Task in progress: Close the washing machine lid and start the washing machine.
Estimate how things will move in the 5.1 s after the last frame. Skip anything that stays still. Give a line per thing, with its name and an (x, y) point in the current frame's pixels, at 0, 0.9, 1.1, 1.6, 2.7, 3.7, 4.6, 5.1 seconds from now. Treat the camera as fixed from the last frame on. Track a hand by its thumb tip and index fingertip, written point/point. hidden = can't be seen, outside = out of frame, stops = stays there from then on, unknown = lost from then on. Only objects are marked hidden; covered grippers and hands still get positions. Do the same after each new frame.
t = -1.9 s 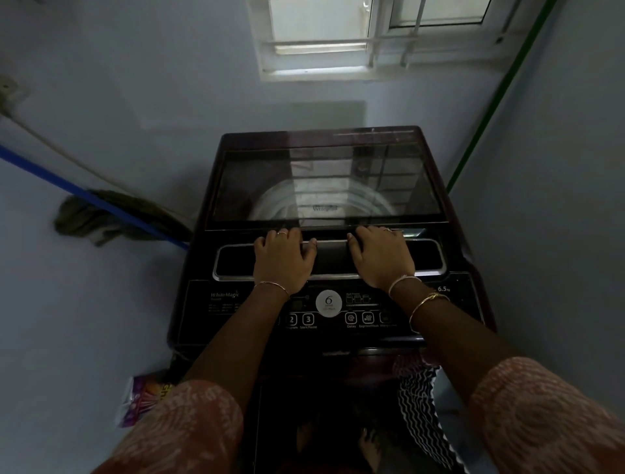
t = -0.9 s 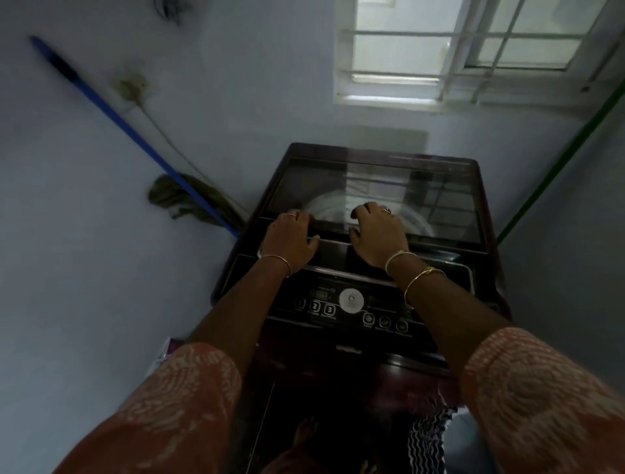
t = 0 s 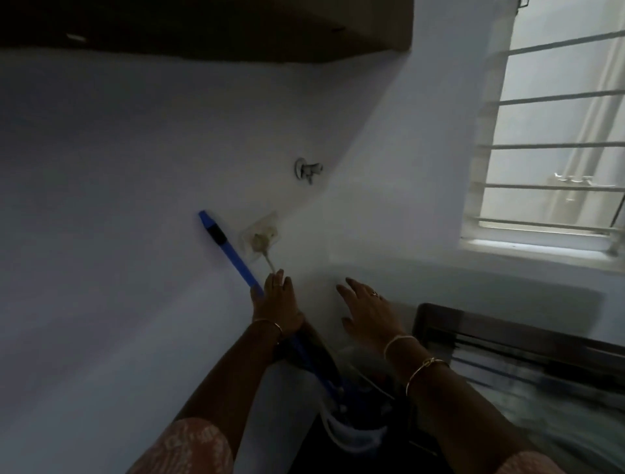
left hand: (302, 310)/(286, 273) (272, 256)/(273, 235) (276, 260)/(274, 240) (274, 264)/(271, 246) (479, 445)/(451, 399) outside outside outside
right hand: (342, 316)/(338, 279) (316, 272)/(314, 251) (315, 273)/(313, 251) (324, 282)/(323, 260) (501, 460)/(493, 409) outside outside outside

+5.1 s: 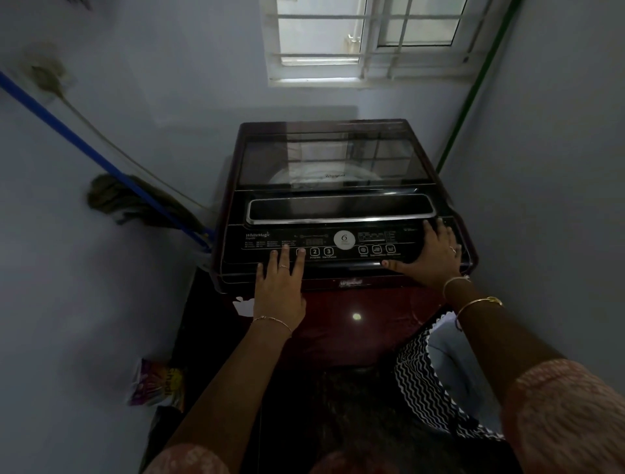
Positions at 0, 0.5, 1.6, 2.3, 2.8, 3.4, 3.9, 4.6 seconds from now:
left hand: (302, 290)/(300, 244) (305, 290)/(300, 245) (307, 289)/(300, 244) (319, 294)/(314, 241) stops

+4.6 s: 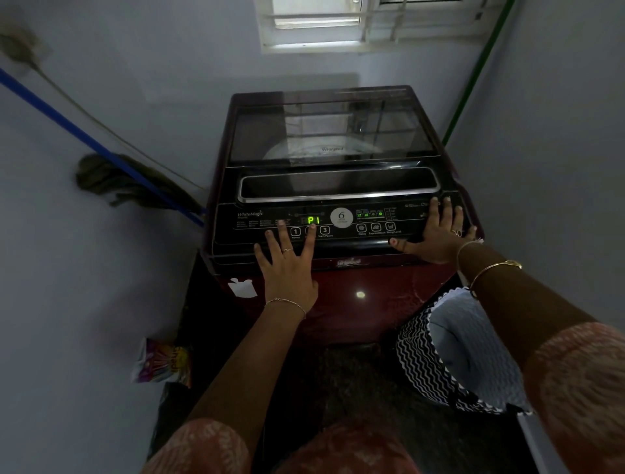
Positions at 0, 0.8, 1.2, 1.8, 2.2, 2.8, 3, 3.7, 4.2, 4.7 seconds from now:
left hand: (318, 278)/(310, 222) (311, 280)/(309, 223) (308, 282)/(309, 226) (315, 279)/(309, 223) (315, 278)/(309, 223) (314, 275)/(309, 222) (315, 284)/(309, 223) (313, 275)/(323, 221) stops
right hand: (390, 245)/(433, 200) (388, 241)/(400, 200) (387, 243)/(400, 200) (387, 244)/(398, 202) (389, 245)/(398, 202) (389, 244)/(398, 200) (388, 243)/(398, 198) (388, 244)/(397, 200) (388, 245)/(397, 201) (387, 246)/(398, 206)

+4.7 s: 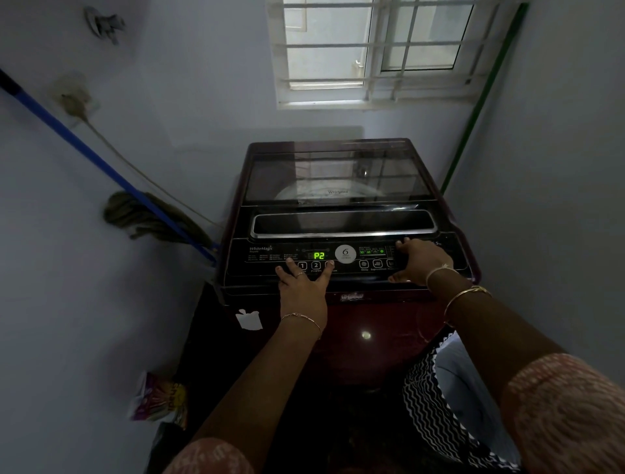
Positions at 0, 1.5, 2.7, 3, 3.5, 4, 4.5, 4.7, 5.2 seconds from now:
left hand: (320, 300)/(329, 256) (321, 312)/(330, 258) (328, 321)/(335, 267) (324, 322)/(333, 268) (326, 322)/(334, 267) (321, 323)/(334, 267) stops
right hand: (388, 282)/(398, 244) (388, 282)/(398, 242) (384, 285)/(392, 259) (374, 292)/(367, 252) (375, 289)/(366, 253) (374, 287)/(363, 253) (386, 293)/(377, 255) (395, 292)/(389, 255) (399, 289)/(392, 254)

